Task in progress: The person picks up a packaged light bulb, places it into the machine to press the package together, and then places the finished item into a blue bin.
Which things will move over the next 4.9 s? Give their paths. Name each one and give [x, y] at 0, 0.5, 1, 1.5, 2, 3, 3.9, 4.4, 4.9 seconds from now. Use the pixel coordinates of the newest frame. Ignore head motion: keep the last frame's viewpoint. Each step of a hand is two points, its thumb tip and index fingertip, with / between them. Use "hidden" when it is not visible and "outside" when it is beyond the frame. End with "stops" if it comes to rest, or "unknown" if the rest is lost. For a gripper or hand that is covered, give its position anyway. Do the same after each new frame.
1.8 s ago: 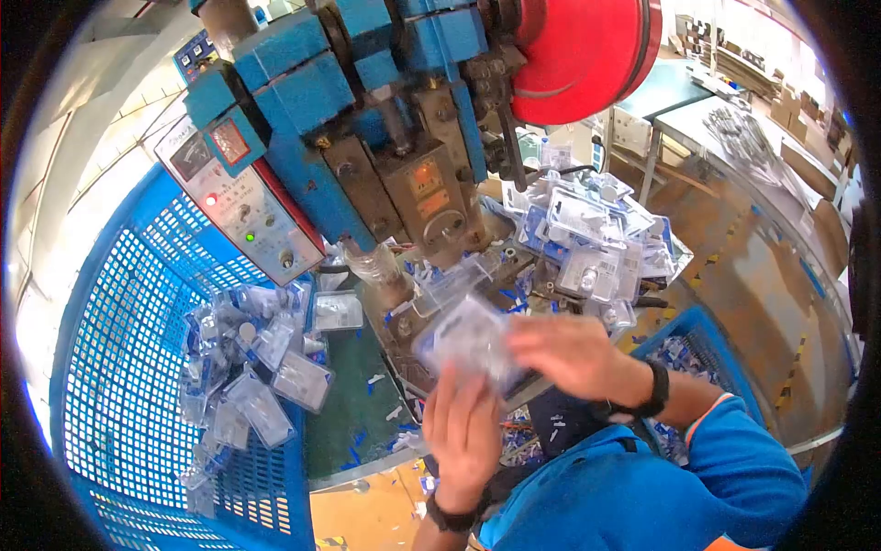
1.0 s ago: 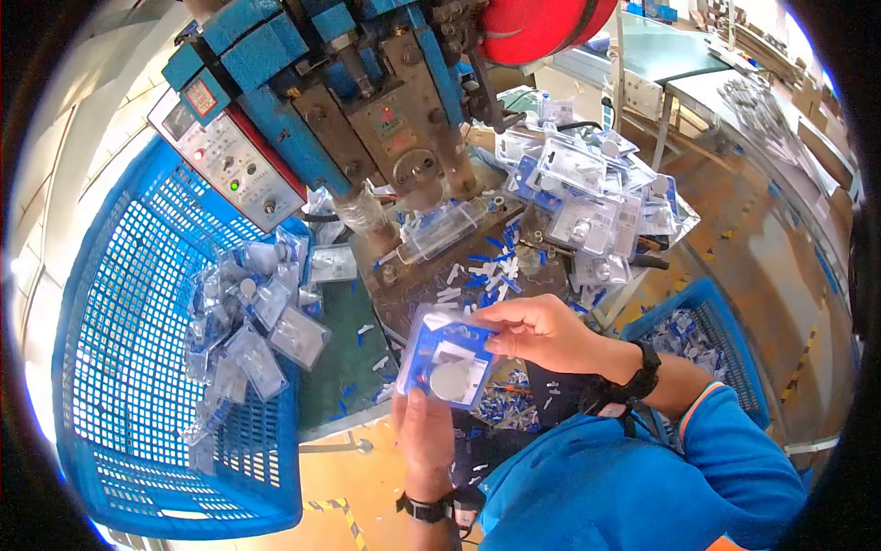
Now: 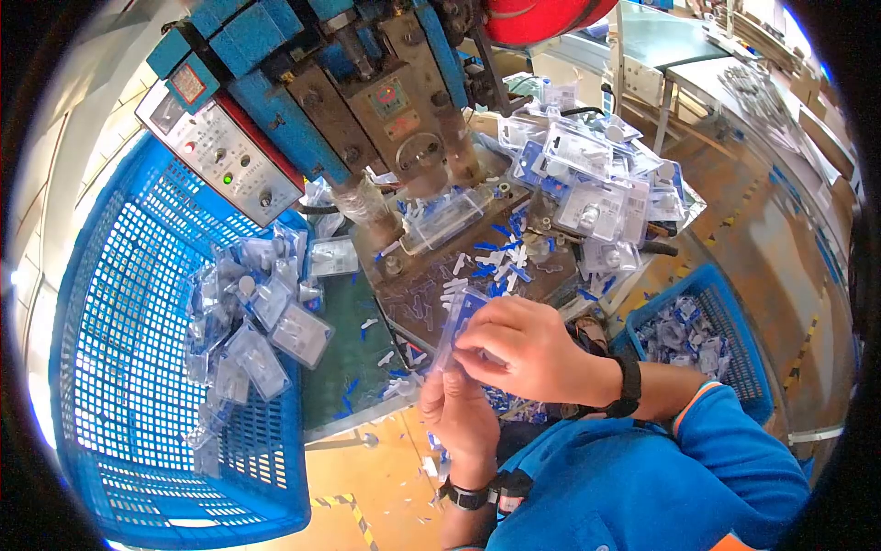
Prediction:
clear blister pack with blue card: [461, 331] [419, 346] [521, 337] hidden hidden hidden hidden hidden hidden
clear blister pack with blue card: [300, 333] [300, 333] [300, 333] [301, 331] [340, 374] [459, 235] stops
left hand: [442, 375]/[451, 351] [383, 382]/[393, 341] [461, 356]/[486, 331] [318, 342]/[270, 336] [320, 358]/[299, 336] [460, 291]/[457, 264] stops
right hand: [463, 359]/[470, 348] [485, 376]/[496, 368] [550, 372]/[540, 309] [664, 319]/[661, 274] [570, 339]/[539, 302] [502, 257]/[490, 237] stops

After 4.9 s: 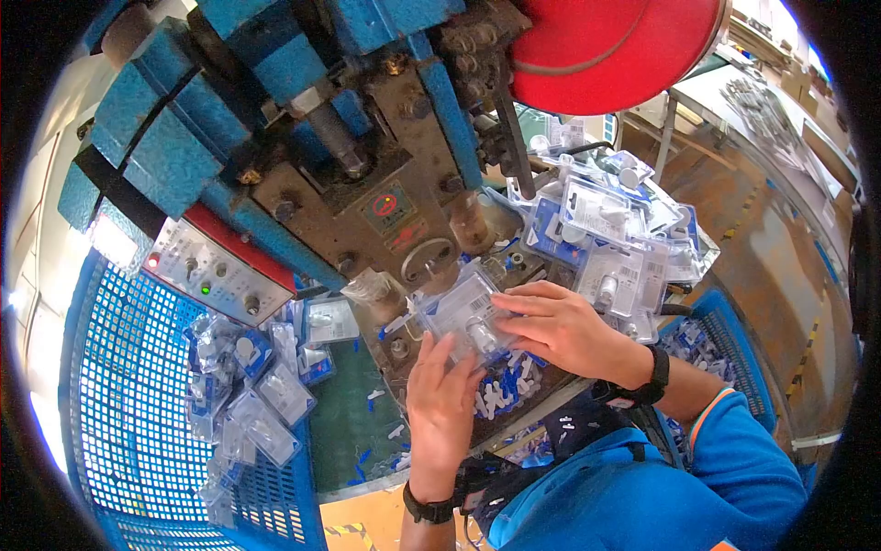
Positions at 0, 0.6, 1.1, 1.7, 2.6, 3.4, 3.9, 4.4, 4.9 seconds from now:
clear blister pack with blue card: [467, 315] [464, 318] [464, 319] [471, 324] [466, 472] [479, 530] [475, 512] [431, 503] [692, 417]
left hand: [474, 376]/[470, 355] [475, 376]/[471, 356] [476, 374]/[472, 356] [475, 372]/[472, 359] [495, 459]/[495, 457] [458, 493]/[461, 467] [467, 481]/[470, 458] [403, 487]/[407, 459] [366, 449]/[340, 436]
right hand: [517, 349]/[501, 325] [518, 347]/[501, 325] [516, 346]/[501, 325] [517, 345]/[501, 326] [531, 428]/[524, 434] [505, 495]/[489, 490] [481, 472]/[477, 452] [549, 509]/[542, 493] [711, 393]/[700, 361]

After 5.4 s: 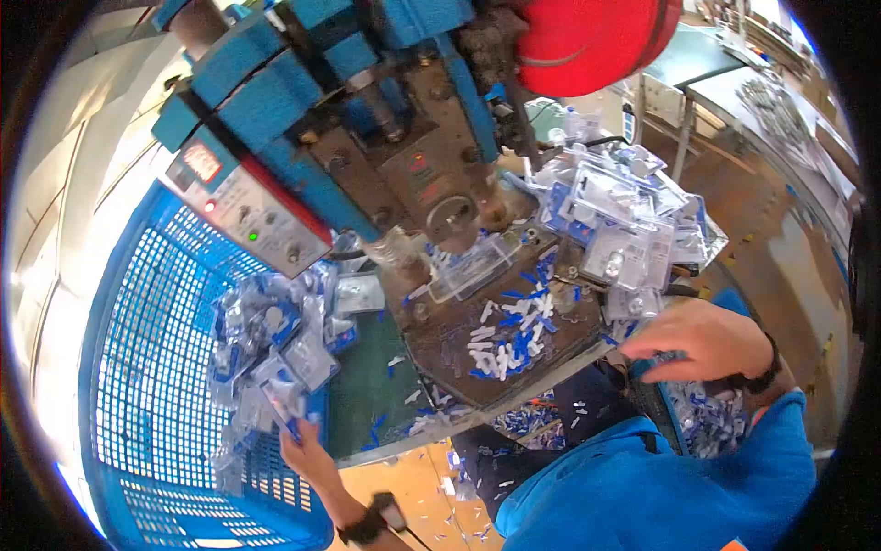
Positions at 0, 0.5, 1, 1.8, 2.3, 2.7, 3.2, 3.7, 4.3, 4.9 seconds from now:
clear blister pack with blue card: [282, 397] [514, 315] [486, 281] [482, 275] [483, 275] [482, 276] [481, 274] [476, 265] [478, 312] [469, 377]
left hand: [306, 419]/[302, 414] [459, 358]/[451, 320] [493, 339]/[489, 316] [485, 336]/[483, 309] [484, 335]/[483, 308] [483, 336]/[485, 309] [482, 337]/[484, 311] [481, 321]/[475, 297] [486, 368]/[483, 356] [481, 418]/[481, 415]
right hand: [651, 389]/[624, 349] [561, 328]/[551, 315] [528, 313]/[517, 292] [524, 312]/[515, 290] [524, 313]/[514, 289] [525, 312]/[512, 285] [525, 310]/[513, 288] [525, 302]/[512, 282] [530, 355]/[520, 347] [529, 414]/[522, 407]

